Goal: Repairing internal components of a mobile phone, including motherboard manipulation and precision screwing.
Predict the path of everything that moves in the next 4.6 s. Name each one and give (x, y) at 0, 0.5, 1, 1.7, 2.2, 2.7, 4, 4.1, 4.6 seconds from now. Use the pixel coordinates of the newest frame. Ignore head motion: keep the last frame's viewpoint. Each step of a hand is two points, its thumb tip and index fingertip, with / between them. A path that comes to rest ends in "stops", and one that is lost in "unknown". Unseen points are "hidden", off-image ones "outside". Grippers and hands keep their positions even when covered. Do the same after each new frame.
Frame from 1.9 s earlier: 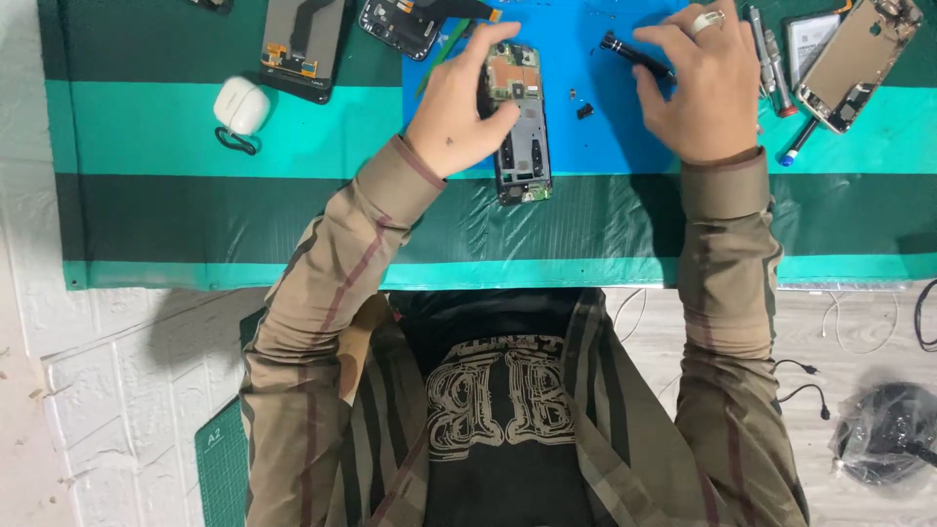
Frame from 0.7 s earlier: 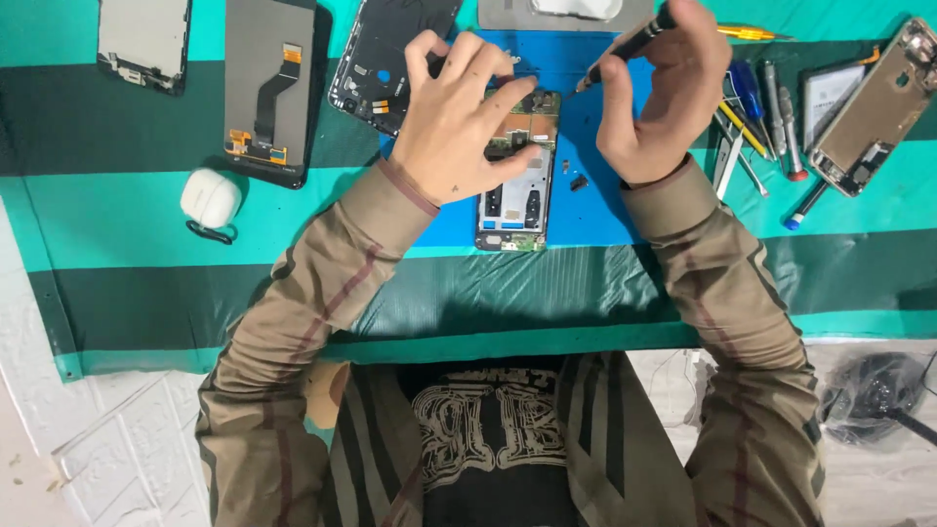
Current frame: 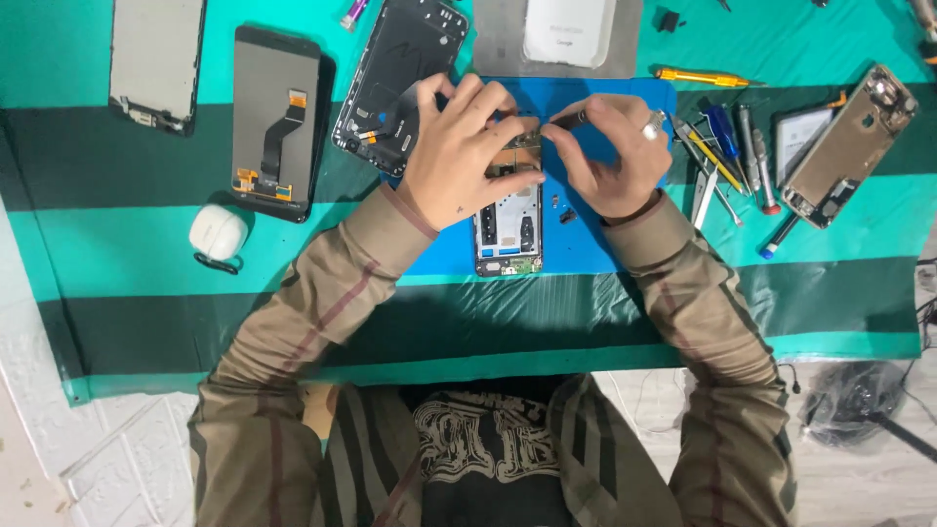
right hand: (550, 129)/(588, 108) (559, 125)/(605, 88) (555, 132)/(596, 92) (543, 139)/(593, 105) (543, 139)/(595, 103) (553, 136)/(611, 104) (546, 142)/(590, 113) (539, 144)/(584, 122) (553, 141)/(593, 112)

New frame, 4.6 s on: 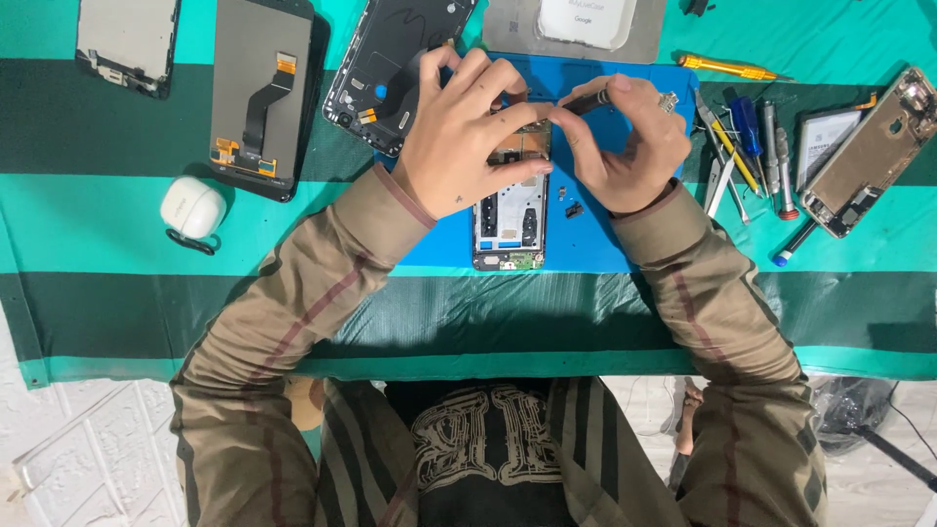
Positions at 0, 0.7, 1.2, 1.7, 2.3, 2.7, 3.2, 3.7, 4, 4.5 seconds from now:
black precision screwdriver: (584, 102) (572, 98) (586, 93) (592, 92) (589, 91) (588, 89) (586, 93) (593, 82) stops
left hand: (555, 165)/(538, 113) (554, 168)/(533, 112) (560, 170)/(546, 64) (559, 167)/(548, 69) (557, 165)/(540, 84) (557, 166)/(537, 86) (558, 164)/(541, 85) (559, 165)/(540, 91) (561, 164)/(540, 99) (559, 165)/(530, 106)
right hand: (563, 120)/(614, 90) (568, 118)/(590, 81) (585, 118)/(618, 71) (572, 99)/(619, 68) (582, 114)/(621, 64) (583, 116)/(619, 68) (567, 108)/(608, 77) (583, 94)/(619, 57) (572, 99)/(623, 56) (572, 100)/(621, 63)

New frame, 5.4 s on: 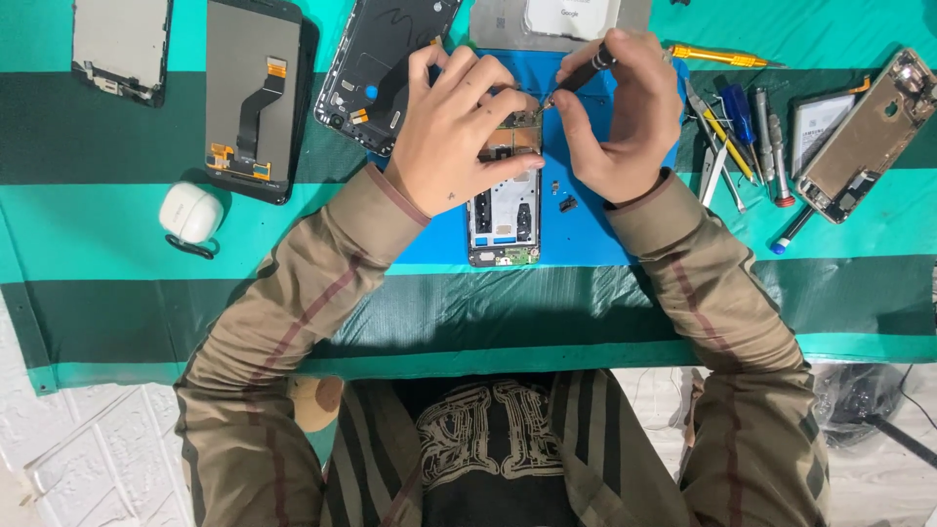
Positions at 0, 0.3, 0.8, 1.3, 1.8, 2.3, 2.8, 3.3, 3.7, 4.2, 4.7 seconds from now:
black precision screwdriver: (581, 73) (573, 80) (582, 72) (576, 78) (599, 62) (640, 38) (639, 36) (634, 38) (637, 38) (625, 39) (582, 76)
left hand: (550, 161)/(525, 104) (549, 157)/(517, 104) (550, 160)/(523, 105) (552, 161)/(522, 102) (550, 148)/(529, 104) (523, 101)/(514, 92) (507, 83)/(504, 79) (511, 93)/(511, 91) (499, 76)/(498, 75) (499, 74)/(504, 70) (492, 80)/(505, 85)
right hand: (564, 92)/(608, 48) (551, 106)/(601, 57) (573, 90)/(615, 44) (569, 98)/(604, 55) (586, 92)/(656, 31) (625, 55)/(715, 7) (617, 55)/(713, 10) (614, 54)/(706, 6) (617, 54)/(708, 5) (606, 55)/(694, 9) (568, 99)/(630, 50)

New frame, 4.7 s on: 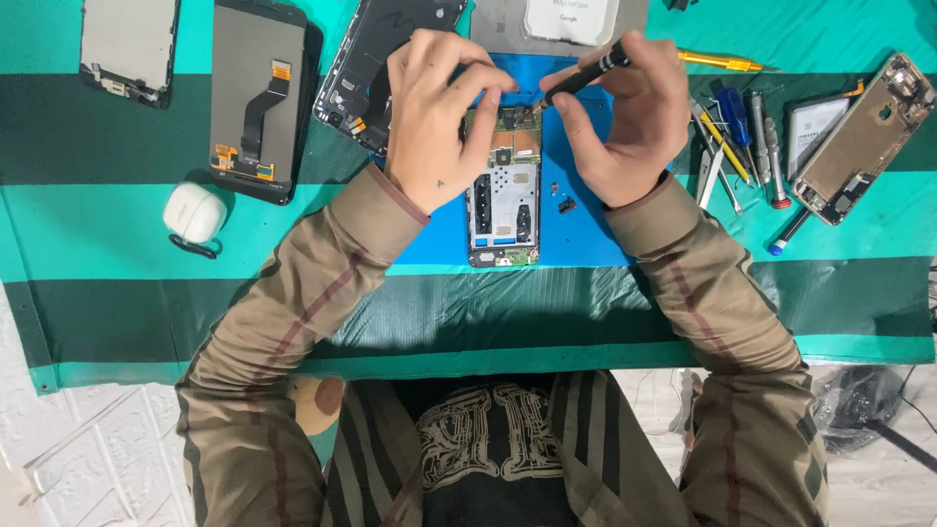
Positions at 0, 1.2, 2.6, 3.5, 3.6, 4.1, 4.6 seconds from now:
black precision screwdriver: (581, 78) (539, 113) (540, 101) (528, 112) (524, 115) (532, 110) (545, 99)
left hand: (492, 82)/(506, 87) (483, 98)/(492, 118) (482, 107)/(531, 96) (509, 138)/(549, 97) (501, 124)/(538, 108) (500, 129)/(538, 104) (482, 117)/(534, 99)
right hand: (567, 100)/(627, 51) (515, 136)/(549, 106) (556, 125)/(560, 79) (541, 143)/(541, 107) (542, 141)/(540, 110) (549, 139)/(545, 101) (558, 122)/(561, 66)

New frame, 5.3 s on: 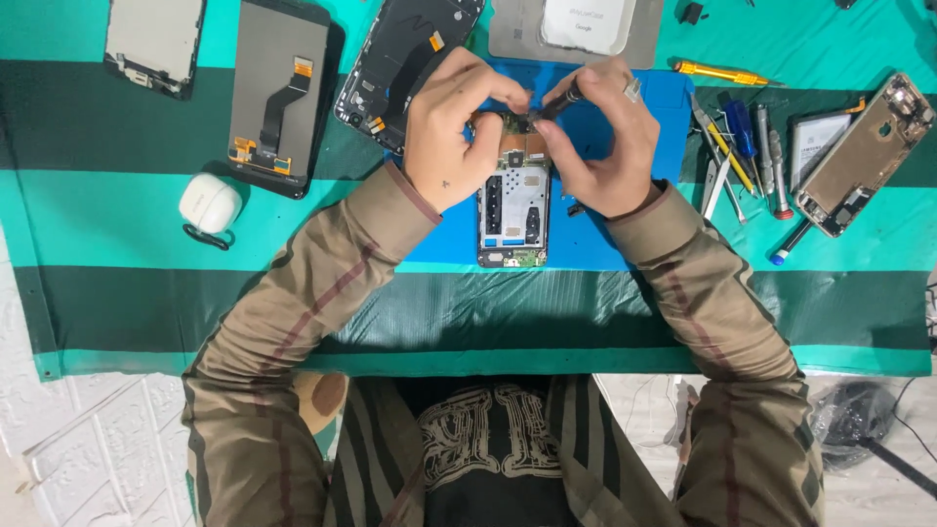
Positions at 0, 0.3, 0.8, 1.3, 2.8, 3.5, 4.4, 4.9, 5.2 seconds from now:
black precision screwdriver: (556, 104) (550, 107) (551, 108) hidden (523, 101) (525, 101) (528, 104) stops
left hand: (482, 101)/(519, 103) (482, 96)/(516, 104) (540, 128)/(568, 78) (534, 125)/(562, 104) (530, 115)/(524, 80) (527, 114)/(526, 82) (526, 117)/(529, 86) (527, 118)/(533, 89) (529, 118)/(537, 89)
right hand: (545, 126)/(580, 83) (540, 128)/(570, 87) (565, 163)/(558, 101) (622, 137)/(627, 51) (585, 77)/(567, 90) stops

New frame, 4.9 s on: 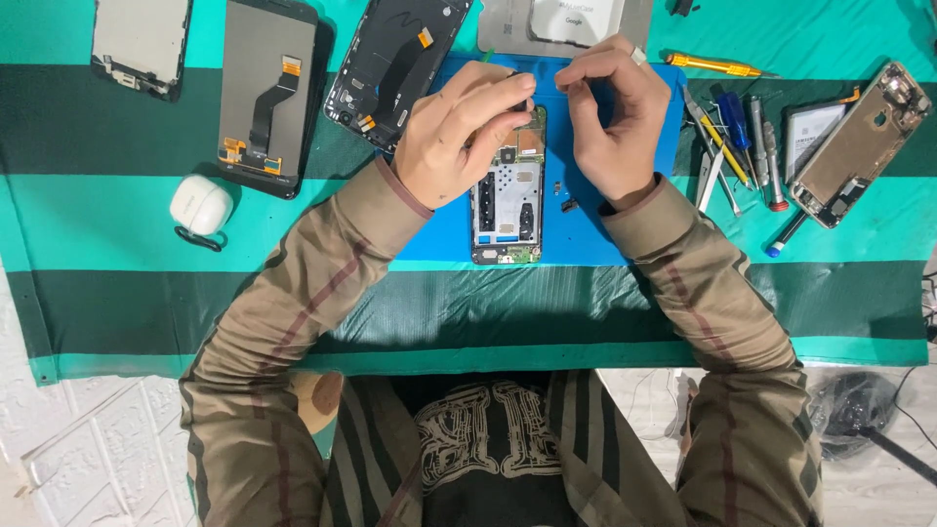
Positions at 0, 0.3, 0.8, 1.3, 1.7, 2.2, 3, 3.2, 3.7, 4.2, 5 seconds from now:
black precision screwdriver: (521, 104) (524, 105) hidden hidden hidden hidden (521, 100) (494, 70) (477, 60) (490, 64) (487, 59)
left hand: (519, 115)/(524, 86) (521, 115)/(527, 86) (512, 116)/(539, 90) (518, 115)/(540, 95) (524, 120)/(541, 95) (518, 123)/(541, 89) (520, 117)/(517, 84) (494, 99)/(468, 49) (482, 91)/(447, 41) (494, 94)/(464, 40) (495, 88)/(467, 35)
right hand: (574, 71)/(559, 85) (573, 73)/(560, 86) (573, 72)/(559, 85) (570, 72)/(560, 84) (571, 72)/(559, 86) (568, 74)/(558, 86) (571, 88)/(547, 92) (520, 119)/(524, 99) (530, 89)/(538, 86) (548, 79)/(545, 76) (531, 119)/(538, 107)

